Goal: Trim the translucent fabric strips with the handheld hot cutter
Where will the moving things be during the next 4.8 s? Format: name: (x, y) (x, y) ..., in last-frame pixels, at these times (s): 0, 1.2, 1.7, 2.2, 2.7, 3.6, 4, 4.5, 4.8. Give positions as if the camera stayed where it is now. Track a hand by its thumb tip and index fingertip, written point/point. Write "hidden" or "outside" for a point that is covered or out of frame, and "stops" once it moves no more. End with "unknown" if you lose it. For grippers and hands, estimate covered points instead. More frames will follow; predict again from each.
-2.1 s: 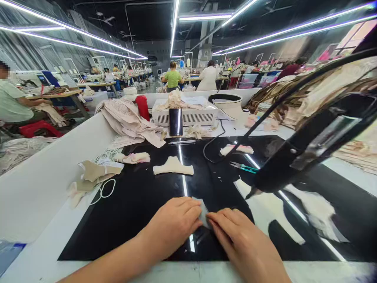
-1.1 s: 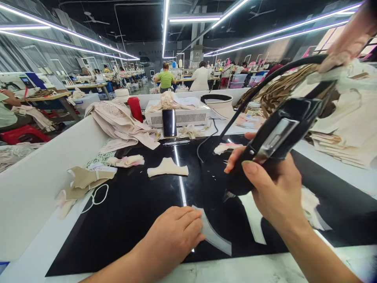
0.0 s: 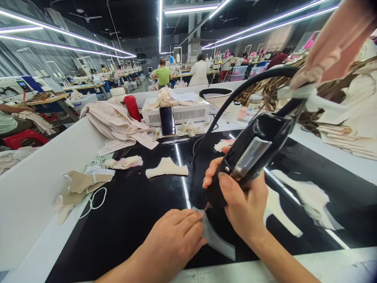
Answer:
black handheld hot cutter: (249, 160) (241, 156) (350, 190) (315, 185) (307, 178) (298, 181) (295, 182) (301, 187) (297, 187)
translucent fabric strip: (207, 231) (208, 230) (209, 233) (203, 220) (188, 215) (190, 216) stops
left hand: (209, 239)/(204, 229) (211, 239)/(207, 228) (206, 237)/(206, 228) (202, 226)/(202, 216) (217, 234)/(216, 229) (221, 236)/(218, 233) (218, 240)/(220, 237) (216, 240)/(220, 235) (217, 242)/(221, 234)
right hand: (217, 168)/(223, 160) (210, 167)/(221, 154) (298, 217)/(285, 171) (274, 207)/(275, 186) (268, 202)/(271, 185) (261, 205)/(263, 181) (257, 200)/(260, 185) (260, 213)/(264, 193) (255, 207)/(259, 191)

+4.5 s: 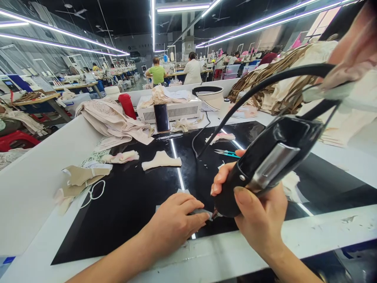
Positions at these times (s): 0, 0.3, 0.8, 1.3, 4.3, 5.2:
black handheld hot cutter: (266, 165) (264, 165) (247, 160) (211, 152) hidden (188, 151)
left hand: (205, 221)/(209, 217) (206, 222)/(210, 216) (164, 216)/(169, 204) (165, 213)/(169, 209) (159, 210)/(163, 204) (164, 211)/(167, 204)
right hand: (232, 185)/(238, 171) (230, 182)/(235, 170) (209, 190)/(220, 167) (183, 176)/(198, 159) unknown

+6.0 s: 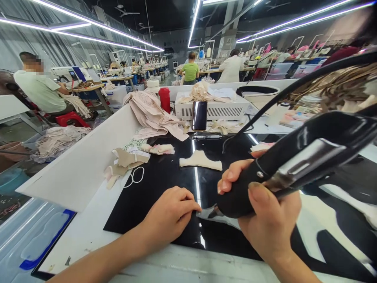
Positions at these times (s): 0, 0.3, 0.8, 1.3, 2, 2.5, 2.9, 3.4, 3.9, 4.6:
black handheld hot cutter: (295, 164) (352, 178) (361, 177) (333, 175) (319, 166) (319, 169) (330, 179) (333, 191) (370, 164) (336, 168)
translucent fabric strip: (221, 217) (226, 223) (226, 223) (226, 225) (229, 225) (228, 226) (225, 230) (218, 233) (220, 213) (212, 210)
left hand: (190, 206)/(201, 212) (195, 222)/(208, 230) (212, 247)/(227, 215) (219, 253)/(229, 212) (219, 254)/(228, 213) (219, 257)/(230, 213) (220, 258)/(230, 211) (220, 259)/(229, 218) (198, 209)/(199, 212) (224, 259)/(223, 209)
right hand: (245, 178)/(253, 161) (299, 191)/(301, 167) (294, 189)/(299, 166) (278, 192)/(284, 166) (266, 179)/(275, 159) (266, 181)/(275, 163) (270, 195)/(274, 169) (268, 206)/(266, 176) (292, 186)/(305, 157) (273, 183)/(281, 160)

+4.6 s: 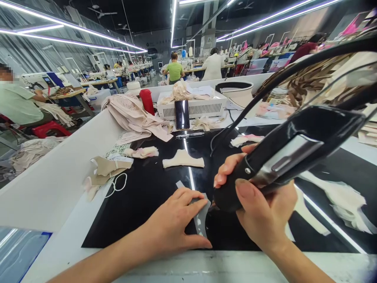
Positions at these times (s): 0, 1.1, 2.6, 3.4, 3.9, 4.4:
black handheld hot cutter: (284, 157) (280, 166) (325, 153) (300, 168) (307, 163) (301, 170)
translucent fabric strip: (199, 208) (200, 210) (212, 208) (209, 210) (212, 212) (210, 213)
left hand: (212, 254)/(209, 205) (212, 254)/(212, 206) (211, 238)/(212, 223) (207, 235)/(214, 225) (204, 242)/(212, 224) (204, 248)/(214, 225)
right hand: (234, 177)/(245, 154) (234, 185)/(244, 162) (272, 163)/(288, 147) (246, 189)/(256, 163) (252, 179)/(263, 156) (247, 188)/(258, 164)

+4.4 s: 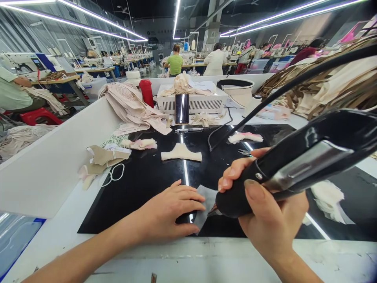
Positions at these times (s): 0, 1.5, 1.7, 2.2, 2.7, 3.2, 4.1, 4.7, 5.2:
black handheld hot cutter: (297, 161) (301, 152) (299, 151) (307, 153) (319, 146) (309, 145) (313, 139) (339, 130) (339, 130)
translucent fabric strip: (204, 204) (201, 206) (201, 206) (201, 205) (201, 205) (201, 204) (198, 201) (187, 205) (181, 169)
left hand: (197, 235)/(208, 215) (204, 239)/(211, 203) (203, 239)/(210, 204) (200, 236)/(208, 203) (199, 235)/(206, 203) (198, 234)/(206, 203) (187, 197)/(192, 191) (189, 190)/(190, 193) (181, 164)/(180, 154)
right hand: (245, 177)/(256, 157) (249, 162)/(261, 148) (248, 159)/(261, 144) (253, 162)/(263, 145) (261, 156)/(272, 143) (259, 149)/(270, 140) (260, 153)/(265, 140) (197, 190)/(192, 193) (190, 162)/(189, 167)

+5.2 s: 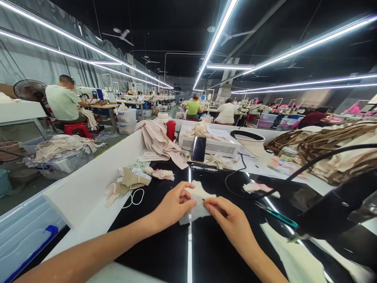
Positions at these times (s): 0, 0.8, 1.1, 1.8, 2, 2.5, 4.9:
translucent fabric strip: (197, 208) (195, 190) stops
translucent fabric strip: hidden hidden hidden (283, 253) (283, 253) (280, 253) (234, 267)
left hand: (196, 202)/(195, 191) (198, 186)/(195, 179) (193, 184)/(193, 177) (246, 269)/(255, 269) (255, 276)/(263, 275) (256, 279)/(264, 271) (237, 248)/(220, 247)
right hand: (205, 202)/(203, 207) (199, 191)/(201, 188) (203, 203)/(199, 201) (296, 282)/(284, 275) (278, 279)/(271, 273) (284, 276)/(272, 281) unknown

